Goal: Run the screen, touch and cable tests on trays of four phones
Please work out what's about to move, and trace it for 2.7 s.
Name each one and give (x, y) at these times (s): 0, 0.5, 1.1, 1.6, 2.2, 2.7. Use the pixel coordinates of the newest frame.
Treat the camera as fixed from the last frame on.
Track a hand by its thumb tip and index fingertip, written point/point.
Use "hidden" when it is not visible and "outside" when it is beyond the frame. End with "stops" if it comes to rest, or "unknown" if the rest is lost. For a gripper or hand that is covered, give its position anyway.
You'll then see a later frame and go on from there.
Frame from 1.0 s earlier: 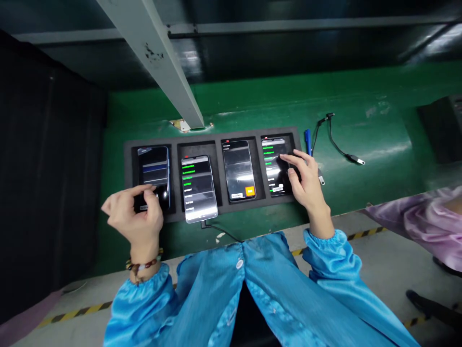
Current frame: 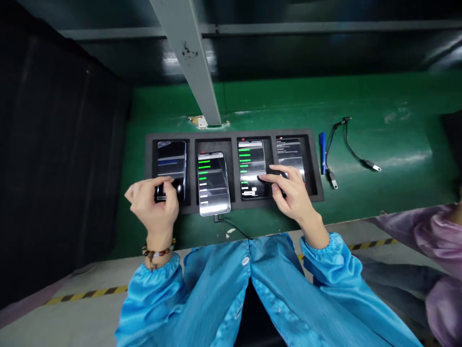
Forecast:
short black USB adapter cable: (235, 227) (235, 227) (235, 227) (235, 227) (233, 225) (220, 219)
left hand: (166, 183)/(171, 182) (167, 184)/(171, 183) (180, 197)/(185, 190) (191, 205)/(202, 192) (180, 193)/(189, 185) (180, 191)/(189, 184)
right hand: (275, 185)/(260, 178) (269, 188)/(254, 185) (271, 188)/(256, 183) (271, 186)/(259, 181) (238, 221)/(239, 218) (211, 218)/(220, 223)

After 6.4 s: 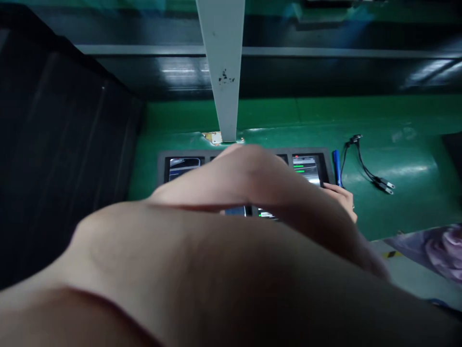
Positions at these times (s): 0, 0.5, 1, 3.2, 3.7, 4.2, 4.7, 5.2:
black foam tray of four phones: (245, 178) (245, 178) (245, 178) (371, 160) (391, 163) (417, 166) (449, 171) (449, 171)
black foam tray of four phones: hidden hidden hidden hidden hidden outside outside (248, 212)
silver-edged smartphone: hidden hidden hidden hidden hidden hidden outside (224, 208)
silver-edged smartphone: hidden hidden hidden hidden hidden hidden (14, 187) (269, 202)
blue-edged smartphone: hidden hidden hidden hidden hidden hidden (143, 199) (323, 203)

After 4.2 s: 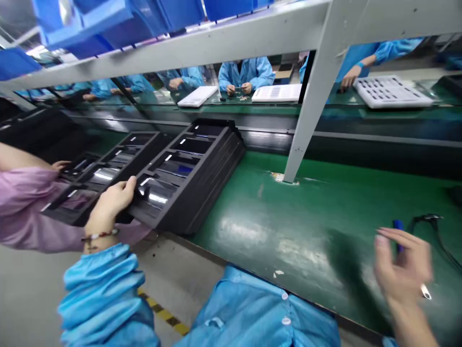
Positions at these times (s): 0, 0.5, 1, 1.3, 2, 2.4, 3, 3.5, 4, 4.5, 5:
black foam tray of four phones: (180, 166) (209, 170) (292, 226) (299, 226) stops
blue-edged smartphone: hidden (170, 147) (245, 211) (249, 210) (248, 215) (246, 217) (246, 217) (252, 212) (249, 213) (254, 215) (254, 215)
silver-edged smartphone: hidden (196, 157) (271, 222) (275, 221) (275, 221) (273, 216) (274, 230) stops
silver-edged smartphone: hidden (218, 168) (309, 232) (310, 232) (310, 232) (309, 228) (314, 243) (319, 245) (319, 245) (317, 244) (306, 239)
blue-edged smartphone: hidden (252, 184) (361, 245) (354, 243) (355, 249) (361, 256) (361, 256) (357, 250) (355, 252) (357, 257) (357, 257)
left hand: (136, 177)/(132, 191) (216, 250)/(229, 252) (216, 194)/(228, 201) (248, 208)/(240, 195) (255, 213)/(252, 200) (292, 224)/(290, 207) (289, 226)/(291, 213) (266, 218)/(261, 205) (256, 213)/(258, 202) (289, 227)/(285, 212) (286, 225)/(285, 213)

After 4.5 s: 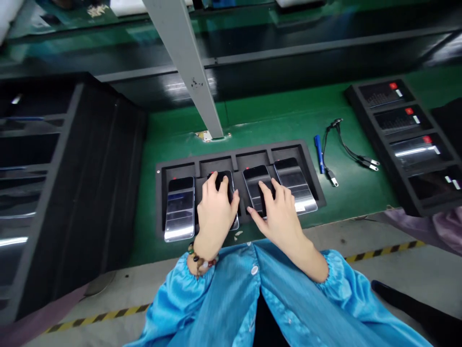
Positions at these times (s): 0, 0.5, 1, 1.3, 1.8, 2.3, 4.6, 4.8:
black foam tray of four phones: (239, 188) (239, 188) (239, 188) (239, 188) (239, 188) (239, 188) (230, 188) (229, 185)
silver-edged smartphone: (262, 194) (252, 194) (253, 198) stops
left hand: (233, 191)/(226, 177) (230, 190)/(226, 178) (215, 206)/(216, 192) (218, 215)/(221, 203) (170, 209)/(175, 200) (156, 197)/(157, 181) unknown
right hand: (252, 206)/(261, 182) (249, 203)/(262, 177) (271, 206)/(279, 180) (307, 203)/(303, 192) (295, 179)/(287, 164) (328, 161)/(325, 156) (311, 150)/(306, 146) (299, 185)/(287, 179)

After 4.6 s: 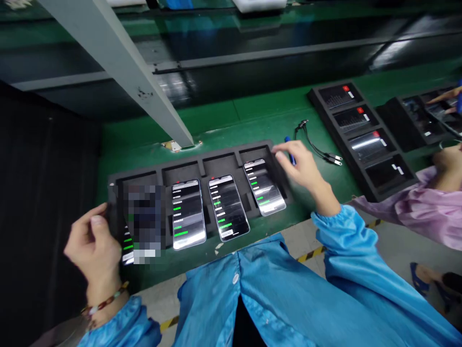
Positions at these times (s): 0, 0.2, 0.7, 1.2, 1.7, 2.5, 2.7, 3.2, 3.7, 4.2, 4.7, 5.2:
right hand: (280, 154)/(276, 150) (272, 190)/(261, 184) (243, 219)/(229, 209) (268, 186)/(257, 178) (264, 194)/(250, 185) (272, 184)/(258, 178) (270, 184)/(256, 178) (228, 197)/(214, 193) (204, 221)/(187, 217) (200, 212)/(182, 209) (211, 208)/(191, 204) (286, 167)/(280, 159)

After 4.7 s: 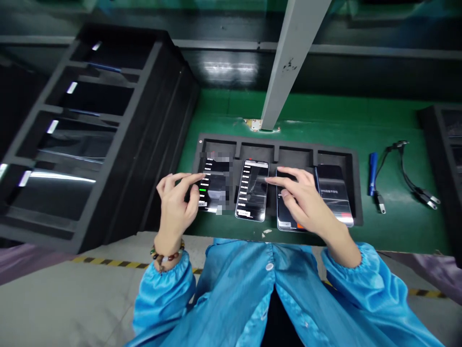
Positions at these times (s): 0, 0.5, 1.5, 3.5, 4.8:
short black USB adapter cable: (410, 183) (410, 183) (410, 183) hidden (290, 235)
short black USB adapter cable: (376, 175) (376, 175) (403, 244) (381, 239) (381, 239)
left hand: (196, 186)/(205, 176) (206, 176)/(212, 160) (337, 171)/(333, 166) (306, 168)/(293, 171) (313, 171)/(295, 175)
right hand: (286, 193)/(267, 182) (378, 184)/(369, 173) (390, 250)/(380, 244) unknown

